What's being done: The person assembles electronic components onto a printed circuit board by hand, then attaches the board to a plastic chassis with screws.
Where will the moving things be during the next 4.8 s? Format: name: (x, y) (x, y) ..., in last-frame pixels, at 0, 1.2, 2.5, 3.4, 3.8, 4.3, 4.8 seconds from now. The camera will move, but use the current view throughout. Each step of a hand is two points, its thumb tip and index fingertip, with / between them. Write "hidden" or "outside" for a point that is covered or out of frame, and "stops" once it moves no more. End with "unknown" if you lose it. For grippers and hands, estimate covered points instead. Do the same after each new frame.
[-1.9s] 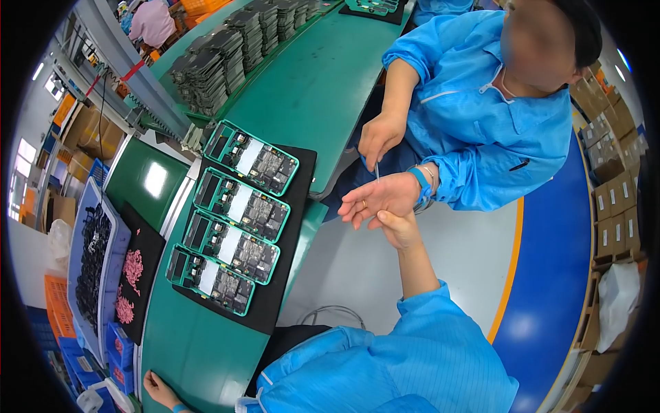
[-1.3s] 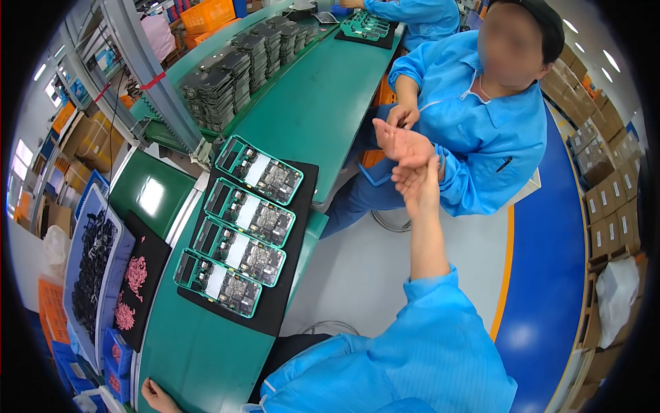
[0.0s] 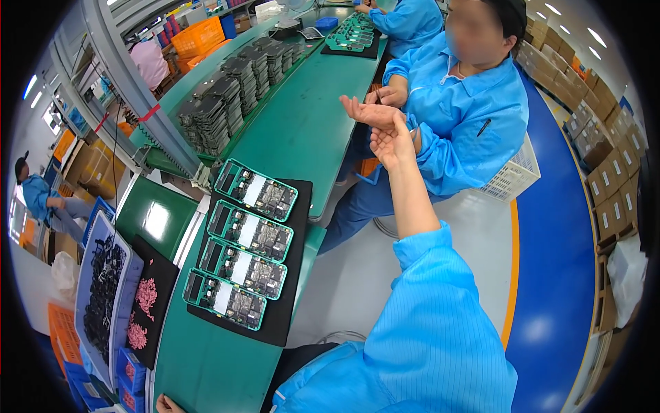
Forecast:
black tray with four green chassis: (247, 251) (247, 251) (269, 235) (256, 232) (287, 182) (300, 148) (273, 163)
right hand: (394, 112)/(378, 124) (357, 161)/(379, 131) (319, 208)/(331, 195) (326, 182)/(323, 174) (352, 129)/(349, 128) (361, 103)/(361, 106) (345, 108)/(355, 107)

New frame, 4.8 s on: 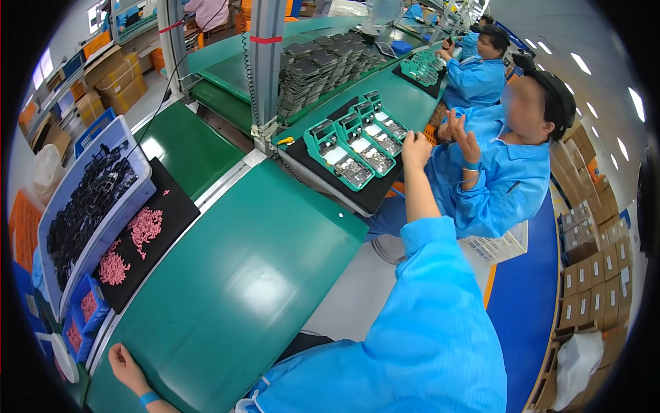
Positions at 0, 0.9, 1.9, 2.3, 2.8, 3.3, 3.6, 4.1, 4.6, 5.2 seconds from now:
left hand: (120, 345)/(120, 344) (113, 342)/(116, 344) outside/(105, 391) (214, 305)/(146, 267) (224, 304)/(185, 270) (223, 299)/(187, 265) (227, 304)/(190, 269) (194, 296)/(158, 264) (125, 412)/(116, 403) (137, 254)/(134, 250)
right hand: (410, 130)/(416, 133) (156, 237)/(160, 243) (149, 242)/(160, 250) (151, 274)/(147, 251) (183, 305)/(165, 292) (190, 309)/(173, 291) (195, 313)/(177, 293) (165, 260)/(163, 271) (170, 219)/(170, 217) (176, 216)/(179, 216)

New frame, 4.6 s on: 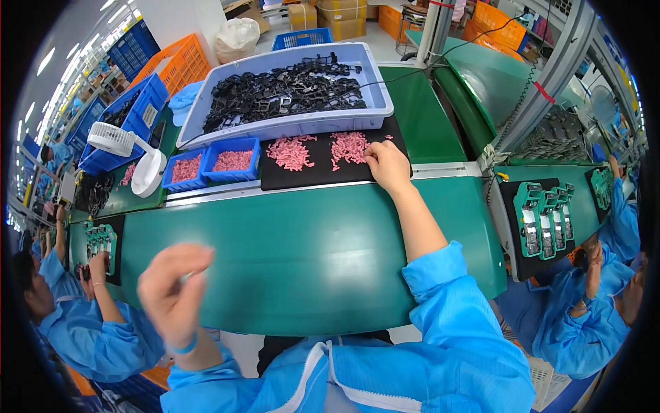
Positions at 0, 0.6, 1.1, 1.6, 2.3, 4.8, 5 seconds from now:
left hand: (202, 275)/(204, 262) (338, 164)/(337, 159) (367, 157)/(367, 158) (355, 161)/(357, 160) (333, 263)/(335, 264) (380, 291)/(381, 286) (336, 296)/(334, 294)
right hand: (368, 158)/(369, 156) (377, 160)/(378, 161) (385, 163)/(383, 165) (373, 166)/(374, 167) (374, 172)/(376, 164) (349, 240)/(345, 234) (357, 223)/(356, 224)

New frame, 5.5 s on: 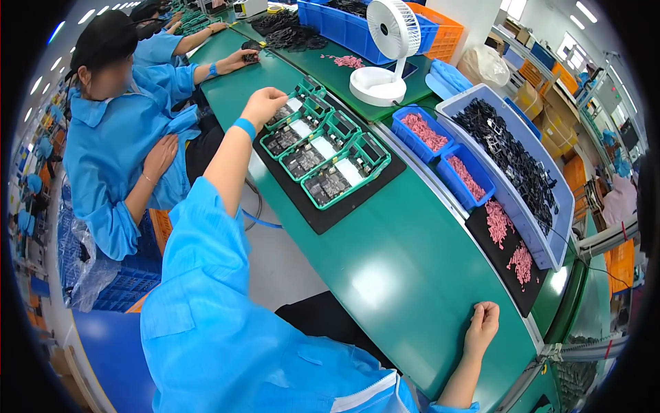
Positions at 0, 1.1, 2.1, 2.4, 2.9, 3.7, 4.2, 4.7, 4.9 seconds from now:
black tray with four green chassis: (325, 155) (388, 274) (428, 315) (428, 315) (425, 312) (427, 318) stops
left hand: (287, 101)/(285, 100) (298, 276)/(298, 275) (340, 373)/(343, 373) (343, 370)/(343, 371) (426, 349)/(426, 350) (470, 307)/(467, 304) (463, 314)/(460, 311) (454, 325)/(464, 319) (456, 321)/(468, 315)
right hand: (481, 304)/(479, 308) (478, 293)/(478, 293) (493, 284)/(494, 284) (491, 289)/(492, 286) (490, 297)/(490, 286) (495, 295)/(496, 284) (493, 296)/(494, 284) (516, 285)/(517, 285) (514, 282)/(516, 284)

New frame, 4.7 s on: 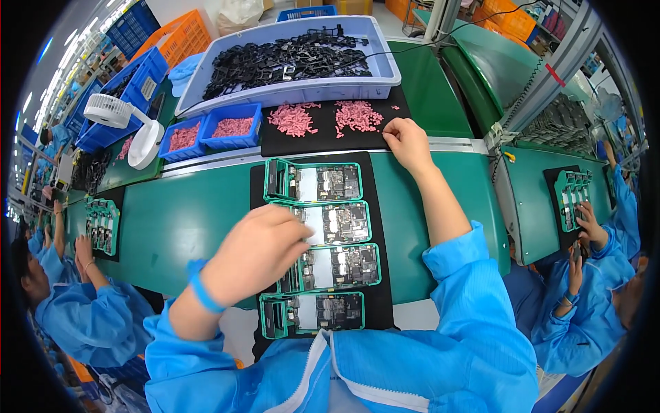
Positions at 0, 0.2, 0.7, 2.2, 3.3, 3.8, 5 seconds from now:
left hand: (303, 249)/(307, 235) (226, 273)/(227, 260) (345, 131)/(345, 129) (357, 138)/(355, 137) (352, 242)/(347, 242) (346, 251)/(348, 247) (341, 234)/(343, 232)
right hand: (388, 133)/(389, 132) (386, 132)/(390, 131) (388, 168)/(390, 167) (373, 195)/(372, 193) (376, 188)/(376, 187) (378, 219)/(379, 217) (370, 298)/(356, 288)

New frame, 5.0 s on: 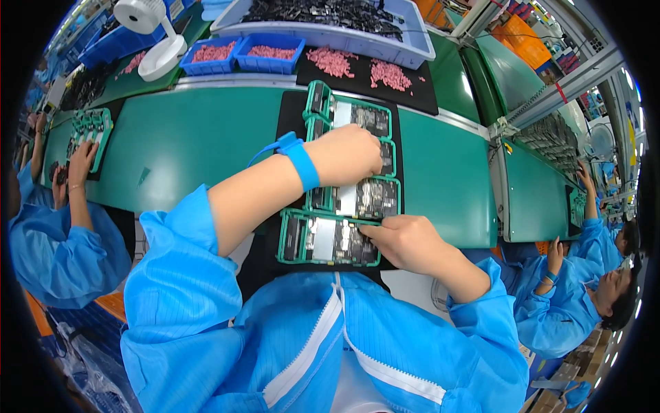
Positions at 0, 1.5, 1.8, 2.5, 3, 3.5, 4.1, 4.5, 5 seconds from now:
left hand: (366, 169)/(366, 169) (345, 76)/(342, 73) (339, 74)/(337, 72) (365, 114)/(363, 111) (362, 128)/(358, 124) (356, 129)/(361, 128) (363, 135)/(362, 130) (356, 117)/(393, 114) (379, 134)/(422, 125)
right hand: (383, 239)/(371, 226) (399, 114)/(403, 112) (397, 140)/(399, 137) (397, 137)/(399, 135) (398, 138)/(397, 135) (397, 137)/(399, 135) (378, 165)/(381, 162) (381, 165)/(384, 162) (389, 177)/(375, 170)

